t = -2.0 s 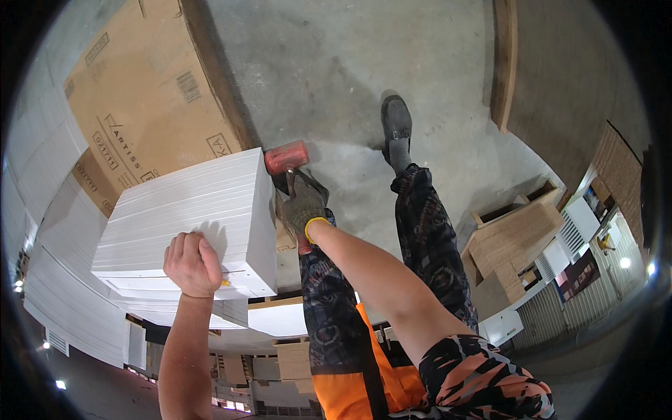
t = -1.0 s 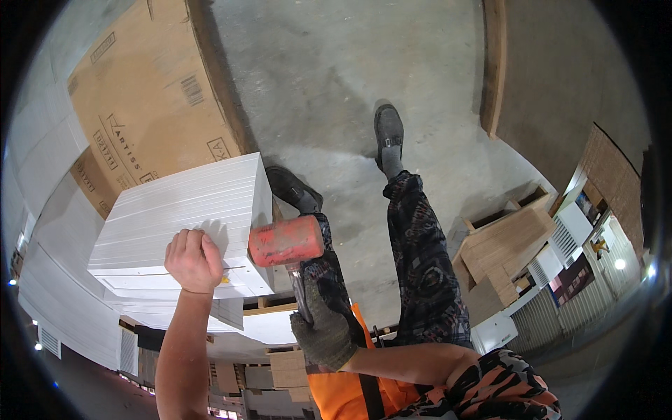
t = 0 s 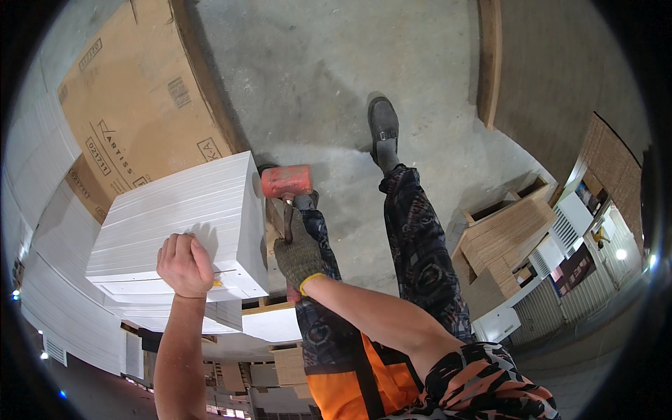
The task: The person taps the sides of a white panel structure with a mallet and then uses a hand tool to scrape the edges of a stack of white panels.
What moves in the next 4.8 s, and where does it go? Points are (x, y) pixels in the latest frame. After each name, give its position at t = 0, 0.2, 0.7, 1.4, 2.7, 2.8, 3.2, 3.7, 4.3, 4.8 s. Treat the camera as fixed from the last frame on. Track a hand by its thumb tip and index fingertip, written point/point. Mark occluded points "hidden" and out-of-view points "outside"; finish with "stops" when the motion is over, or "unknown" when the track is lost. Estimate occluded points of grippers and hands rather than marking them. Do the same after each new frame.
red rubber mallet: (288, 195) (284, 186) (278, 170) (262, 108) (136, 310) (136, 309) (117, 299) stops
left hand: (194, 241)/(195, 243) (194, 243)/(195, 243) (194, 243)/(194, 243) (211, 235)/(207, 244) (225, 224)/(222, 231) (223, 225)/(220, 233) (218, 231)/(214, 240) (225, 228)/(221, 236) (215, 231)/(207, 233) (205, 232)/(202, 235)
right hand: (281, 243)/(291, 211) (279, 226)/(291, 198) (274, 195)/(281, 181) (279, 157)/(282, 147) (152, 298)/(145, 290) (153, 297)/(146, 288) (139, 294)/(130, 287) (256, 287)/(237, 283) (232, 289)/(229, 282) (272, 319)/(268, 309)

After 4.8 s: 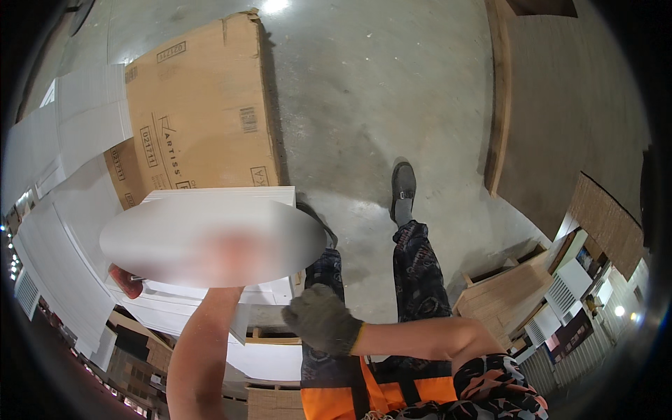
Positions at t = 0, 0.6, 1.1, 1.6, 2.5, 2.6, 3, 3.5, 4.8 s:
scraper blade with yellow handle: hidden (371, 279) (409, 270) (411, 268) (407, 266) (407, 266) (406, 265) (404, 265) (389, 265)
left hand: (253, 238)/(248, 240) (241, 241)/(240, 241) (276, 273)/(253, 256) (276, 262)/(264, 253) (278, 257)/(273, 252) (278, 257)/(273, 252) (278, 258)/(273, 252) (279, 257)/(274, 253) (240, 251)/(239, 239)
right hand: (296, 322)/(294, 312) (384, 282)/(373, 271) (416, 271)/(414, 266) (420, 268)/(418, 265) (418, 266)/(413, 262) (418, 266)/(413, 262) (413, 267)/(411, 262) (411, 267)/(409, 261) (395, 268)/(392, 263)

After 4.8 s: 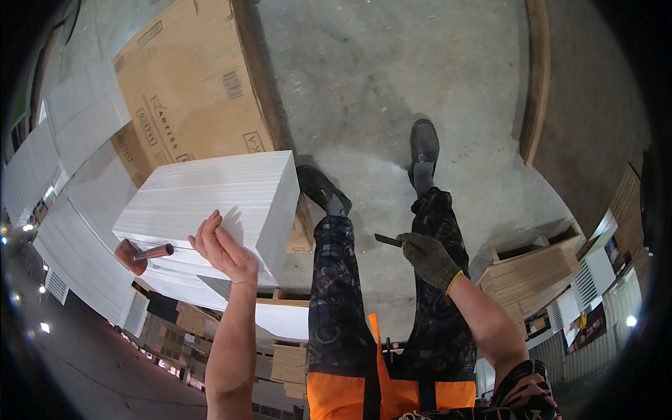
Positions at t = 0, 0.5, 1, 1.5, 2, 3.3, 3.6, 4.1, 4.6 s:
scraper blade with yellow handle: (398, 244) (358, 207) (273, 195) (271, 196) (288, 177) (334, 169) (318, 156) (295, 153) (292, 145)
left hand: (219, 231)/(220, 216) (230, 298)/(227, 289) (259, 265)/(268, 247) (259, 263)/(269, 245) (255, 260)/(277, 240) (232, 268)/(207, 256) (228, 260)/(199, 247) (225, 270)/(195, 254) (218, 270)/(193, 252)
right hand: (404, 248)/(401, 241) (353, 220)/(354, 219) (280, 208)/(277, 198) (277, 206)/(280, 198) (291, 192)/(291, 183) (336, 179)/(337, 166) (324, 164)/(322, 154) (302, 163)/(300, 153) (299, 161)/(296, 139)

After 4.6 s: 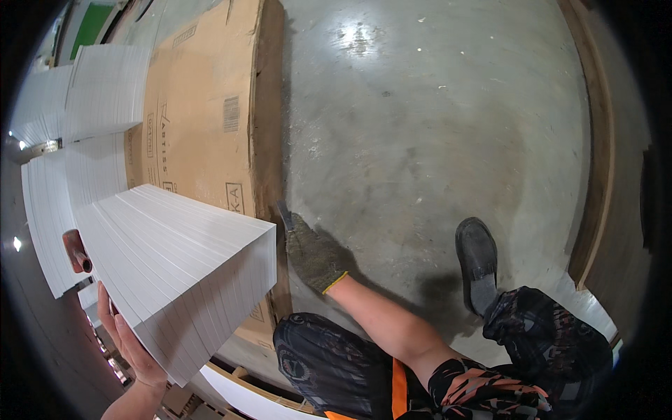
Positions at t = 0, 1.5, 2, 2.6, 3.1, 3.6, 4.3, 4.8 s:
scraper blade with yellow handle: (287, 218) hidden (248, 271) (269, 265) (264, 266) (272, 264) (288, 230) (284, 224)
left hand: (120, 322)/(105, 285) (128, 326)/(108, 292) (132, 330)/(95, 297) (166, 326)/(141, 305) (163, 324)/(142, 307) (174, 324)/(149, 303) (151, 324)/(132, 300) (110, 303)/(110, 277)
right hand: (289, 241)/(294, 213) (167, 388)/(138, 370) (255, 290)/(253, 261) (271, 287)/(269, 259) (269, 286)/(268, 260) (274, 285)/(273, 257) (290, 248)/(291, 220) (286, 239)/(288, 219)

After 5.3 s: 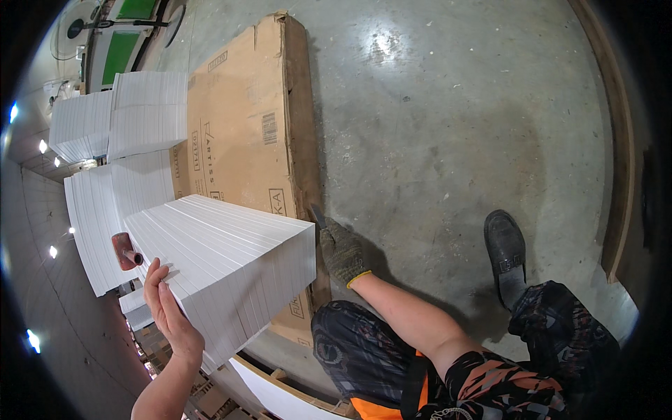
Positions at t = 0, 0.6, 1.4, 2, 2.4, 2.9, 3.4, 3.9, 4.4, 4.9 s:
scraper blade with yellow handle: (320, 220) (316, 225) (293, 237) (270, 249) (305, 230) (318, 223) (316, 224) (306, 230) (295, 236) (283, 243)
left hand: (159, 287)/(165, 269) (157, 288)/(167, 272) (158, 289)/(169, 272) (156, 296)/(166, 277) (154, 294)/(164, 274) (154, 295)/(166, 274) (154, 296)/(164, 276) (155, 293)/(165, 274) (155, 302)/(164, 282) (154, 303)/(163, 284)
right hand: (322, 234)/(325, 222) (319, 238)/(320, 225) (242, 320)/(240, 316) (265, 283)/(263, 272) (306, 250)/(302, 229) (324, 240)/(325, 227) (317, 238)/(320, 217) (230, 330)/(227, 324) (257, 302)/(249, 291) (280, 273)/(279, 268)

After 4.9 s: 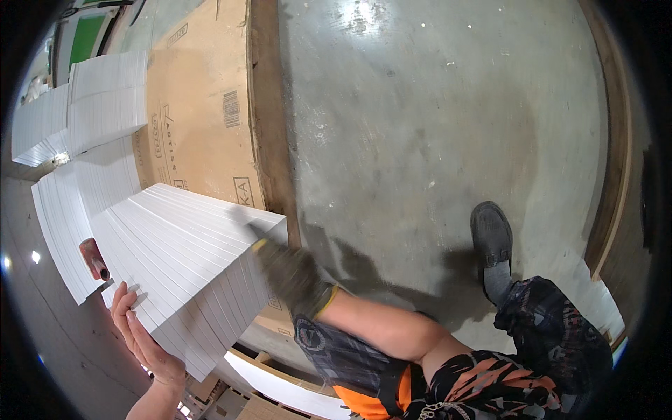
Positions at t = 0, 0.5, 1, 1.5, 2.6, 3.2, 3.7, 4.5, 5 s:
scraper blade with yellow handle: (255, 237) (284, 217) (288, 208) (292, 213) (283, 218) (261, 249) (241, 278) (285, 218) (289, 210)
left hand: (128, 322)/(134, 297) (129, 320)/(135, 295) (147, 319)/(127, 296) (141, 317)/(126, 294) (130, 319)/(137, 295) (131, 320)/(137, 296) (132, 323)/(136, 299) (129, 319)/(135, 293) (127, 318)/(135, 293)
right hand: (255, 272)/(253, 265) (296, 235)/(293, 225) (301, 222)/(298, 210) (300, 226)/(302, 208) (278, 248)/(273, 231) (233, 330)/(220, 315) (257, 296)/(253, 280) (295, 234)/(294, 219) (290, 228)/(290, 217)

